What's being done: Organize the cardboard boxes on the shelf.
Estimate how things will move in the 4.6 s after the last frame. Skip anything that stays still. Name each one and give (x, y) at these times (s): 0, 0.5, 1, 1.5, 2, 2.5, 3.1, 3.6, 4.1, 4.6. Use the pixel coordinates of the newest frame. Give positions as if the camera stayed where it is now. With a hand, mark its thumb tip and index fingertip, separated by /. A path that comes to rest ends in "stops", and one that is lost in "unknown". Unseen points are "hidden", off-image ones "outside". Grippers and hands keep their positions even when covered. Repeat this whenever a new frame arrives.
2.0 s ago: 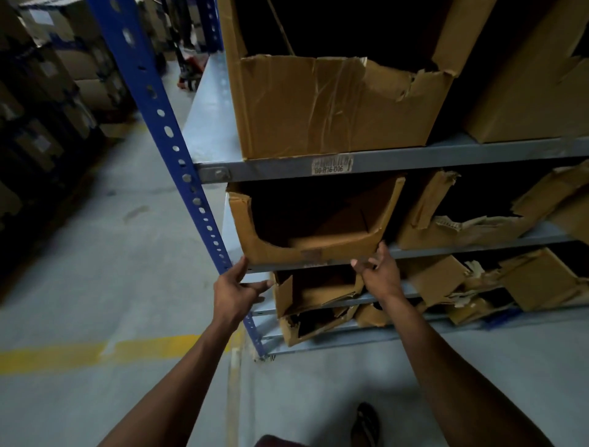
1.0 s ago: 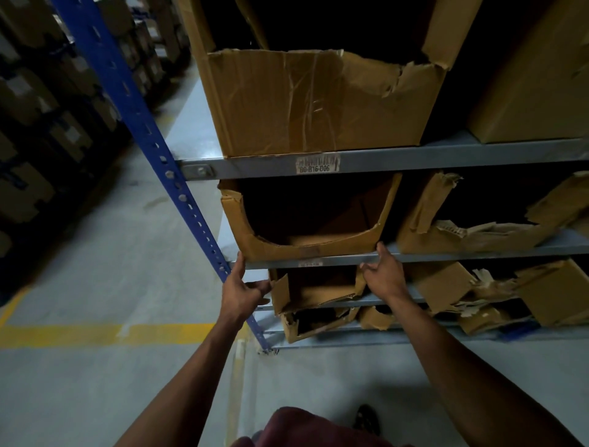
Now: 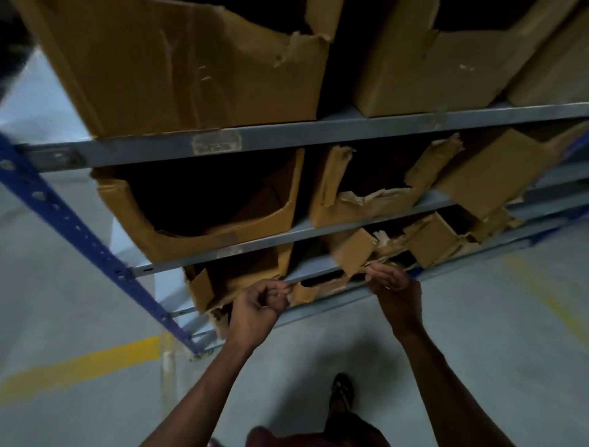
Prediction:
cardboard box with ragged front lip: (379, 182) (390, 180) (406, 183) (405, 179) (414, 179) (397, 177) (401, 177) stops
left hand: (287, 301)/(287, 290) (360, 228)/(358, 189) (370, 213)/(364, 202) (365, 205)/(360, 192) (366, 227)/(363, 204) (363, 238)/(340, 208) (365, 238)/(344, 208) (368, 240)/(342, 206) (399, 263)/(379, 244) (458, 290)/(452, 282)
right hand: (367, 280)/(371, 269) (392, 217)/(392, 182) (419, 211)/(412, 199) (416, 199)/(411, 190) (435, 195)/(433, 185) (414, 220)/(418, 198) (415, 214)/(421, 199) (418, 216)/(423, 199) (438, 241)/(443, 221) (509, 275)/(507, 264)

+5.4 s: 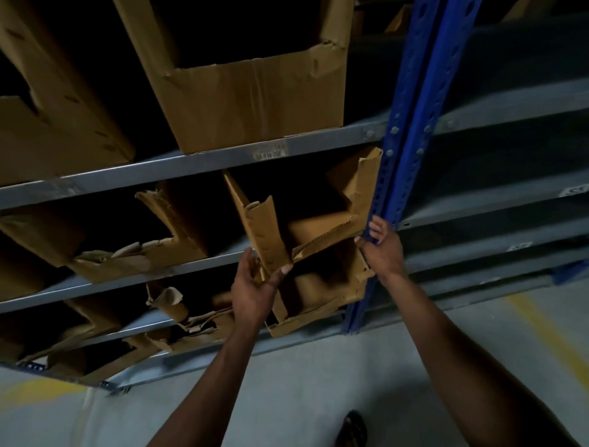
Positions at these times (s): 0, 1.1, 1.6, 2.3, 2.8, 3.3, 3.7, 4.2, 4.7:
stapled cardboard box with split corner: (311, 210) (302, 204) (289, 204) (283, 204) stops
left hand: (287, 267)/(254, 245) (280, 271)/(256, 234) (270, 268)/(253, 239) (274, 260)/(235, 236) (276, 270)/(242, 236) (265, 297)/(245, 271) (256, 350)/(247, 337) (282, 356)/(267, 339) (301, 329)/(273, 299)
right hand: (355, 239)/(373, 219) (342, 241)/(350, 215) (334, 245)/(343, 210) (333, 243)/(347, 214) (335, 249)/(343, 218) (331, 280)/(331, 251) (309, 342)/(298, 327) (343, 352)/(338, 333) (338, 308)/(361, 282)

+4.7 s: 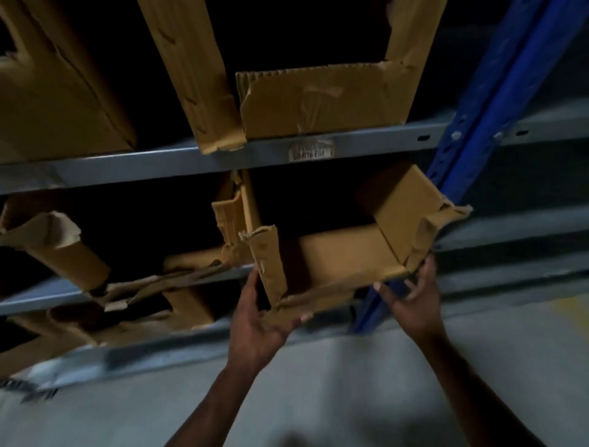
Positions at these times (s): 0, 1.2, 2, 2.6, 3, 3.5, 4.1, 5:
stapled cardboard box with low front lip: (341, 240) (309, 226) (301, 215) (308, 211) stops
cardboard box with peeled corner: (138, 244) (138, 244) (138, 244) (138, 244) (138, 244) (138, 244) (116, 238) (114, 228)
left hand: (313, 316)/(264, 262) (272, 277)/(255, 268) (246, 269)/(240, 259) (245, 286)/(231, 271) (122, 319)/(85, 316) (108, 306)/(75, 289) (69, 303)/(62, 291) (77, 312)/(59, 299)
right hand: (373, 287)/(417, 244) (352, 263)/(370, 246) (350, 254)/(373, 239) (345, 280)/(367, 257) (224, 317)/(235, 280) (190, 289)/(231, 253) (186, 281)/(209, 250) (198, 292)/(206, 262)

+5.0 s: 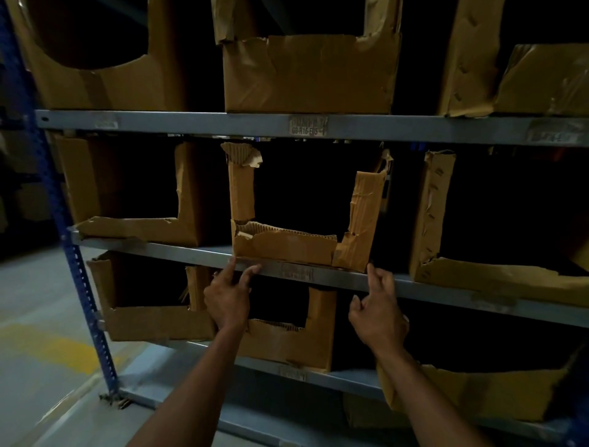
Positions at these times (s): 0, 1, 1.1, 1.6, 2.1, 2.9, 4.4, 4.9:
cardboard box with peeled corner: (306, 210) (304, 209) (253, 228) stops
cardboard box with creased low front: (129, 192) (129, 192) (129, 192) (129, 192) (129, 192) (127, 190) (141, 203) (141, 212)
left hand: (255, 264)/(243, 253) (265, 287)/(238, 255) (268, 289)/(242, 259) (231, 258)/(231, 264) (75, 249)/(74, 248) (74, 239)/(74, 218) (85, 239)/(74, 223) (58, 314)/(59, 299)
right hand: (354, 296)/(372, 265) (344, 304)/(369, 269) (347, 303)/(368, 272) (324, 277)/(316, 271) (173, 263)/(170, 244) (146, 242)/(181, 228) (165, 242)/(190, 231) (127, 325)/(152, 307)

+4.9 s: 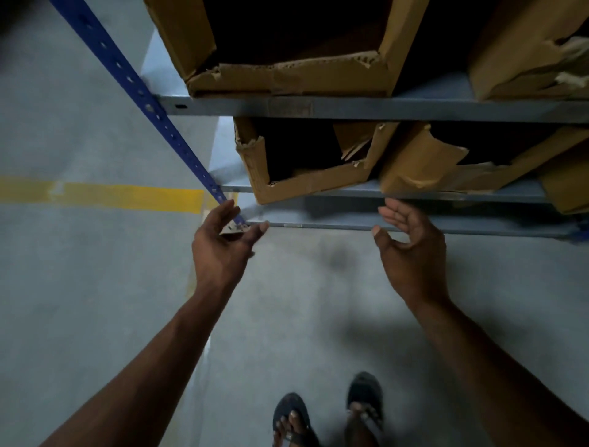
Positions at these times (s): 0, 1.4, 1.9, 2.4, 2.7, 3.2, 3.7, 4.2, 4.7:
cardboard box with dangling inner flap: (313, 159) (315, 144) (293, 146) (308, 135) (306, 124) (303, 119) (298, 115) stops
left hand: (265, 225)/(232, 203) (261, 202)/(254, 193) (249, 206)/(246, 202) (255, 194)/(253, 196) (256, 189)/(245, 184) (253, 187)/(238, 180) (250, 187)/(238, 184) (249, 184)/(231, 192) (250, 188)/(233, 198)
right hand: (376, 228)/(388, 201) (335, 195)/(366, 168) (332, 199)/(343, 186) (342, 190)/(350, 191) (345, 186)/(353, 181) (342, 191)/(348, 179) (342, 187)/(350, 183) (339, 190)/(351, 188) (340, 193)/(348, 188)

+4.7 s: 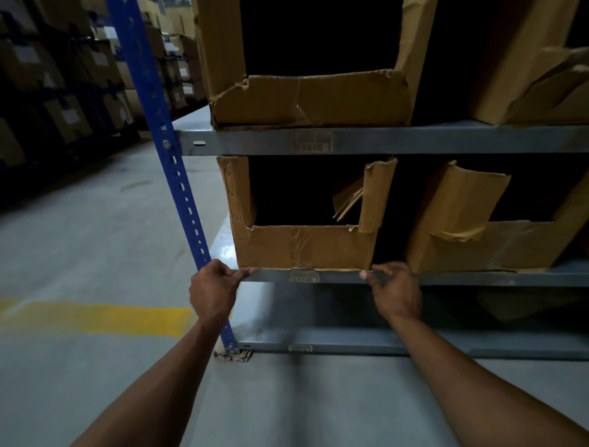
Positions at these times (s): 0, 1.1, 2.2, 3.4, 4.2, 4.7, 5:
cardboard box with dangling inner flap: (306, 217) (269, 215) (269, 215) (269, 215) hidden hidden hidden
cardboard box with wide folded flap: (502, 221) (519, 218) (506, 221) (505, 219) (499, 223) stops
left hand: (255, 265)/(232, 280) (478, 270)/(451, 240) (436, 273)/(428, 256) (470, 318)/(458, 331) outside outside outside
right hand: (364, 273)/(372, 269) (576, 250)/(583, 241) (551, 272)/(580, 258) (552, 295)/(579, 266) outside outside outside

